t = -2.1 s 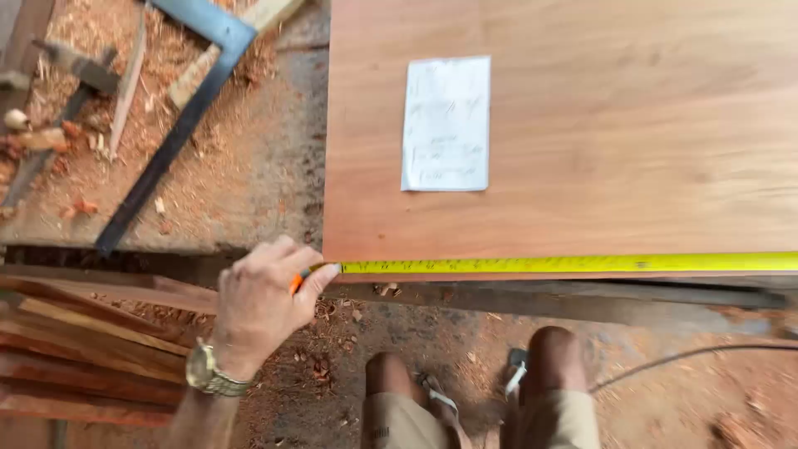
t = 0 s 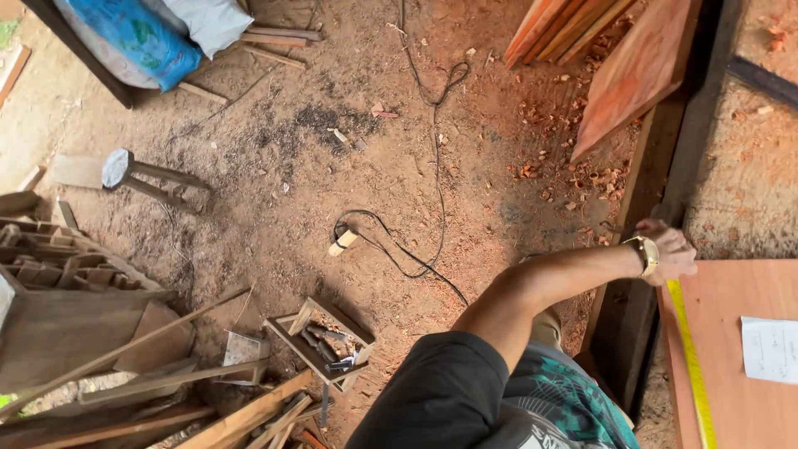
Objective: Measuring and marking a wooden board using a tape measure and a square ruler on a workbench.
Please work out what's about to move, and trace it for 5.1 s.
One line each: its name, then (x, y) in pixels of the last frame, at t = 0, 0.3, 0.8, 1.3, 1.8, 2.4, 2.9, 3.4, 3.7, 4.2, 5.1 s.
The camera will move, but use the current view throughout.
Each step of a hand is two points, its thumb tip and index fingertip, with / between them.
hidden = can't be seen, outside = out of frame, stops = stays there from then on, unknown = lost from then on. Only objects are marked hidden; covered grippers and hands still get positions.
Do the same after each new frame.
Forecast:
yellow tape measure with orange case: (690, 355) (687, 334) (642, 225) (517, 214) (558, 206) (598, 219) (570, 215) (581, 217) (579, 219) (586, 218) (748, 399)
black pen: hidden (664, 361) (637, 363) (713, 412) (724, 421) (731, 420) (726, 418) (717, 418) (722, 420) (726, 425) outside
left hand: (664, 274)/(674, 264) (639, 297)/(617, 288) (490, 323)/(490, 321) (470, 310)/(464, 322) (487, 303)/(481, 311) (495, 307)/(488, 308) (497, 295)/(489, 306) (503, 291)/(499, 301) (504, 295)/(500, 305) (507, 298)/(503, 308) (558, 318)/(548, 312)

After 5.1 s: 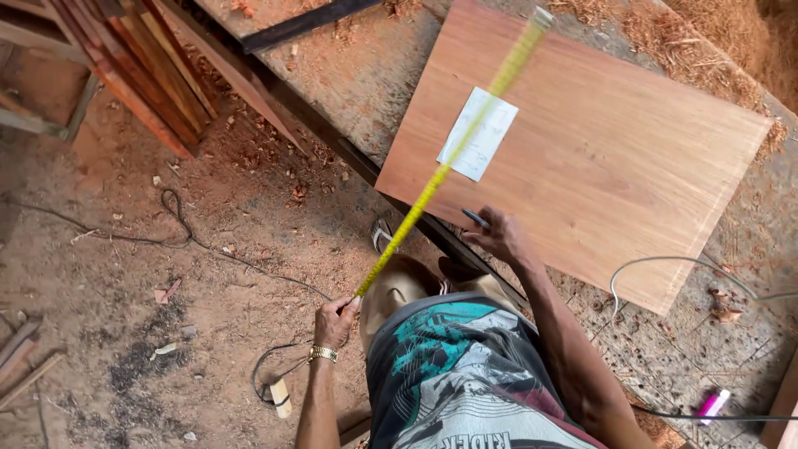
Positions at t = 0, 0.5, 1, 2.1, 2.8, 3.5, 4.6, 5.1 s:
yellow tape measure with orange case: (443, 172) (547, 227) (545, 218) (525, 214) (518, 209) (545, 222) (547, 213) (549, 212)
black pen: (476, 218) (627, 270) (644, 265) (675, 282) (672, 288) (690, 299) (462, 202) (463, 202)
left hand: (357, 297)/(355, 300) (402, 192)/(393, 192) (416, 166)/(407, 163) (404, 163)/(396, 157) (397, 158)/(388, 152) (415, 167)/(405, 167) (421, 170)/(422, 172) (418, 167)/(427, 169)
right hand: (469, 237)/(484, 226) (610, 253)/(620, 259) (629, 252)/(625, 260) (657, 266)/(666, 268) (659, 269)/(660, 272) (682, 273)/(683, 280) (451, 194)/(456, 188) (454, 188)/(460, 188)

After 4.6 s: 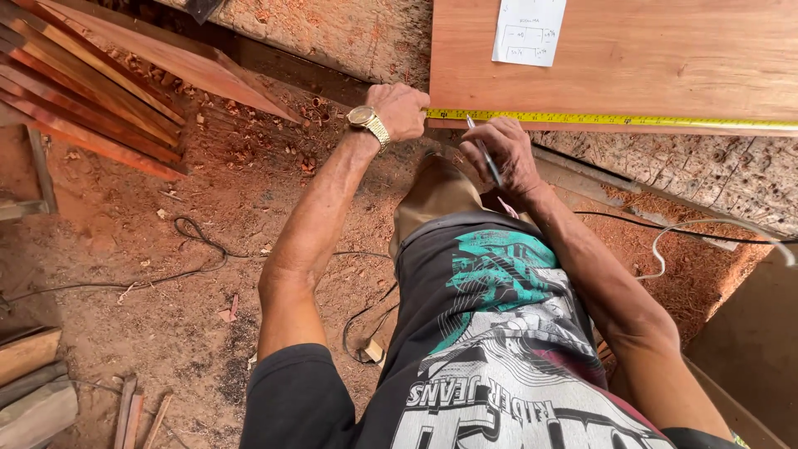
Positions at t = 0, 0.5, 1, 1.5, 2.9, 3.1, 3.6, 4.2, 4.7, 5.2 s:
yellow tape measure with orange case: (605, 120) (607, 115) (615, 111) (613, 111) (610, 99) (606, 96) (622, 97) (601, 98) (609, 97) (614, 89)
black pen: (484, 152) (485, 146) (493, 143) (493, 141) (523, 381) (548, 258) (495, 134) (499, 128) stops
left hand: (418, 113)/(419, 113) (413, 111)/(425, 107) (415, 112)/(419, 110) (415, 113)/(421, 110) (411, 100)/(413, 101) (410, 98)/(413, 99) (420, 101)/(424, 98) (423, 106)/(422, 99) (417, 103)/(415, 102) (418, 94)/(420, 91)
right hand: (467, 146)/(471, 136) (468, 133)/(475, 130) (474, 128)/(483, 126) (473, 128)/(483, 125) (511, 238)/(477, 219) (553, 241)/(494, 228) (477, 115)/(480, 101) (473, 110)/(480, 110) (470, 115)/(473, 111) (472, 110)/(475, 104)

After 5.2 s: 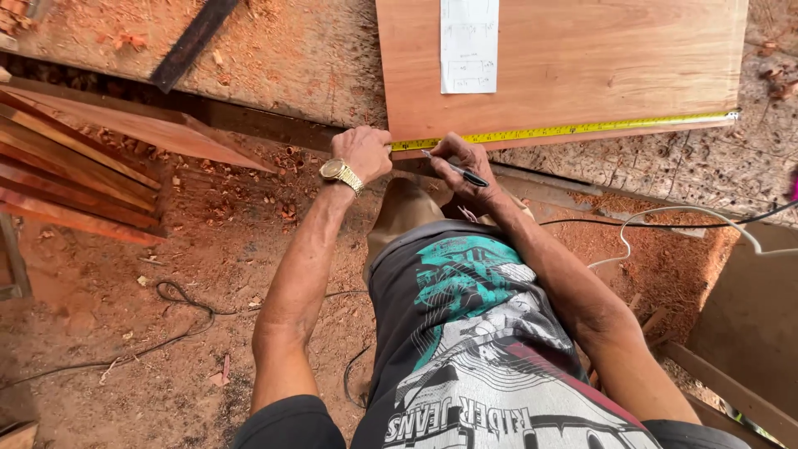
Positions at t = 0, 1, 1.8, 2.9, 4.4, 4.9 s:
yellow tape measure with orange case: (561, 130) (575, 128) (584, 137) (560, 149) (588, 143) (588, 148)
black pen: (459, 171) (615, 37) hidden (782, 141) outside (796, 133)
left hand: (385, 148)/(387, 145) (397, 141)/(387, 145) (400, 151)/(391, 152) (404, 151)/(395, 148) (408, 158)/(396, 159) (408, 157)/(398, 157)
right hand: (436, 161)/(438, 155) (570, 46)/(587, 30) outside/(621, 209) (768, 133)/(759, 136) (795, 122)/outside (789, 129)/outside

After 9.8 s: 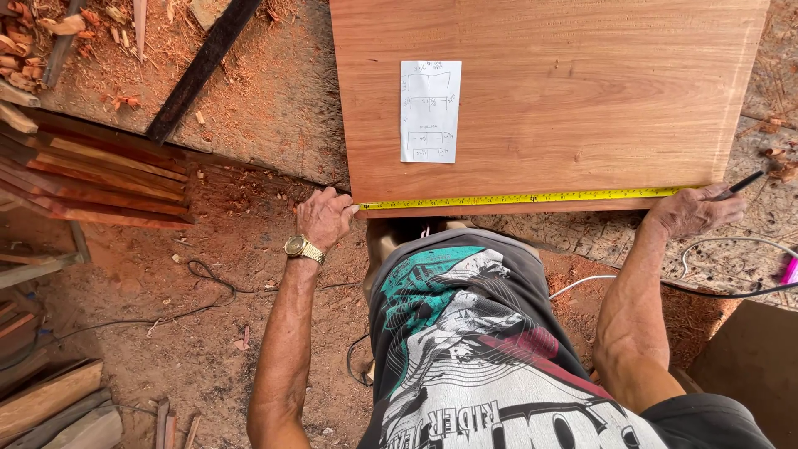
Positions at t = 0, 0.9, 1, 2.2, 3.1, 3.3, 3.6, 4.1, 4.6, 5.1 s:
yellow tape measure with orange case: (527, 197) (531, 202) (532, 201) (530, 198) (532, 195) (531, 195) (533, 198) (515, 175) (521, 162) (508, 173)
black pen: (738, 186) (743, 191) (744, 189) (742, 187) (749, 181) (745, 183) (752, 187) (583, 179) (400, 171) (405, 178)
left hand: (355, 208)/(350, 204) (357, 208)/(350, 204) (358, 208)/(350, 205) (358, 208)/(352, 204) (359, 206)/(351, 201) (357, 205)/(350, 202) (360, 205)/(352, 204) (368, 200)/(363, 200) (358, 186)/(349, 188) (356, 201)/(354, 204)
right hand: (727, 183)/(746, 196) (733, 187)/(743, 195) (734, 187)/(747, 195) (732, 184)/(743, 192) (735, 178)/(756, 190) (735, 180)/(750, 189) (745, 186)/(768, 191) (602, 69)/(605, 67) (407, 190)/(415, 161) (420, 183)/(428, 178)

